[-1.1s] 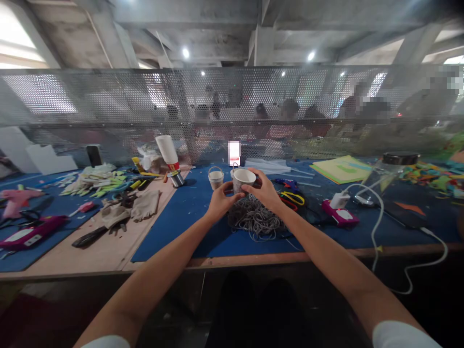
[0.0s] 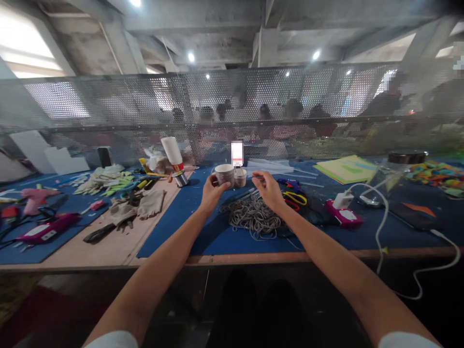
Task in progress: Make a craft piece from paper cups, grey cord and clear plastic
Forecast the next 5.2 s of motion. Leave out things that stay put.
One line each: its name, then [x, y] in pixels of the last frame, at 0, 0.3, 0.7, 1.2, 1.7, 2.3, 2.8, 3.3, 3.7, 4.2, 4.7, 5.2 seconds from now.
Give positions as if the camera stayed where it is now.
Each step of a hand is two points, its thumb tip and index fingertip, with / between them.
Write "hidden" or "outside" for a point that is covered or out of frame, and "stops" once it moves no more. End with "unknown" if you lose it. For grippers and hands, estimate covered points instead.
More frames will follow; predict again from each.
grey printed paper cup: [225, 176] [228, 179] [229, 184] [227, 187] stops
clear pleated plastic sheet: [269, 166] [269, 166] [269, 166] [269, 166] [269, 166] [269, 166] [269, 166] [269, 166] [269, 166] [269, 166] [266, 163] [262, 160]
left hand: [230, 184]/[222, 176] [233, 187]/[225, 178] [234, 193]/[224, 182] [232, 196]/[222, 182] stops
right hand: [254, 178]/[252, 174] [262, 174]/[261, 172] [263, 176]/[261, 175] [262, 178]/[260, 177] [259, 183]/[256, 182] [262, 168]/[259, 168] [276, 171]/[274, 171] [275, 171]/[276, 169] [256, 173]/[254, 170] [257, 169]/[256, 171] [261, 162]/[260, 164] [264, 157]/[262, 159]

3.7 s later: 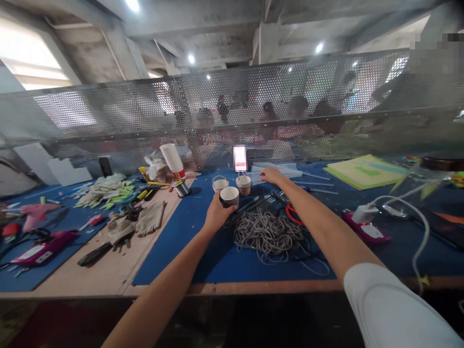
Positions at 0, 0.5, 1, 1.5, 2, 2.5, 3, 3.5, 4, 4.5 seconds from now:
clear pleated plastic sheet: [276, 171] [276, 171] [273, 169] [268, 166] [270, 160] [271, 157] [270, 158] [270, 161] [272, 161] [275, 160]
right hand: [262, 180]/[260, 176] [263, 175]/[262, 176] [267, 168]/[266, 169] [270, 162]/[267, 164] [274, 157]/[274, 158] [280, 150]/[278, 155] [276, 146]/[278, 149] [278, 149]/[280, 151] [284, 147]/[286, 150] [283, 142]/[286, 147]

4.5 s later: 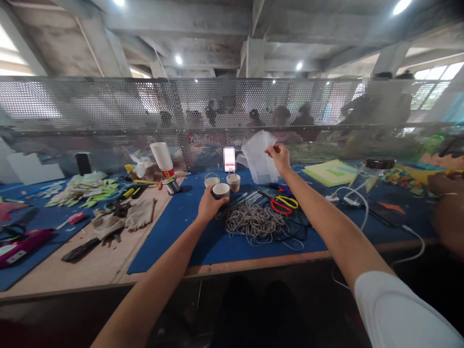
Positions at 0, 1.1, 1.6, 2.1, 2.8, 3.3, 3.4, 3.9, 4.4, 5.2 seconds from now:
clear pleated plastic sheet: [261, 159] [279, 154] [262, 171] [244, 171] [249, 173] [243, 181] [243, 184] [240, 198] [239, 191] [239, 190]
left hand: [227, 197]/[216, 186] [234, 192]/[219, 173] [248, 183]/[248, 179] [243, 181]/[244, 178] [226, 181]/[224, 179] [225, 180]/[220, 191] [230, 186]/[223, 191] [233, 196]/[232, 191] [223, 190]/[222, 186] [218, 199]/[222, 184]
right hand: [268, 144]/[270, 149] [258, 151]/[266, 157] [235, 177]/[237, 172] [261, 164]/[259, 158] [286, 154]/[283, 160] [279, 159]/[277, 168] [279, 160]/[276, 168] [263, 174]/[263, 178] [272, 169]/[267, 175] [276, 169]/[267, 169]

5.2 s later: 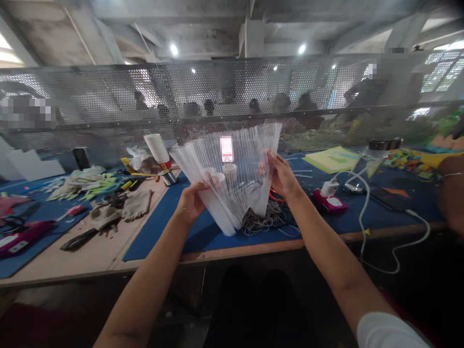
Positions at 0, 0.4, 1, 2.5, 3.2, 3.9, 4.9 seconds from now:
clear pleated plastic sheet: [231, 177] [217, 171] [219, 182] [229, 190] [232, 184] [231, 186] [219, 196]
left hand: [209, 186]/[214, 171] [204, 177]/[204, 169] [216, 179]/[219, 173] [220, 179]/[221, 178] [217, 178]/[216, 177] [218, 180]/[218, 177] [221, 184]/[223, 178]
right hand: [269, 153]/[261, 154] [245, 209]/[237, 204] [245, 203]/[247, 208] [256, 160]/[260, 166] [266, 154]/[263, 160] [260, 158]/[256, 161] [235, 181]/[235, 186]

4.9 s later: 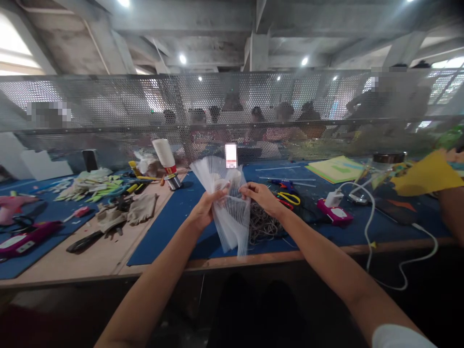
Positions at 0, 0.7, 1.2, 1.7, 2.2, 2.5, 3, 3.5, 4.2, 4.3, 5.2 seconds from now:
cord-wrapped paper cup with handle: [234, 179] [234, 179] [235, 176] [237, 167] stops
right hand: [241, 189]/[240, 193] [239, 179]/[238, 173] [235, 178]/[237, 178] [238, 169]/[241, 170] [239, 171]/[242, 170] [238, 171]/[241, 170] [238, 171]/[242, 171] [239, 172]/[242, 171] [237, 167]/[241, 168] stops

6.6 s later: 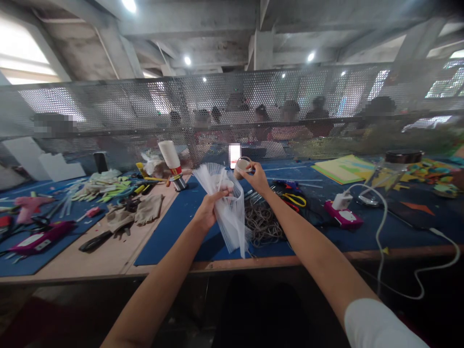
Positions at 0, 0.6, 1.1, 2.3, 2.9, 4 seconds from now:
cord-wrapped paper cup with handle: [241, 169] [243, 174] [244, 181] stops
right hand: [241, 172]/[247, 168] [241, 176]/[247, 173] [241, 180]/[247, 177] [241, 179]/[248, 172] [241, 162]/[241, 171] [248, 175]/[247, 180]

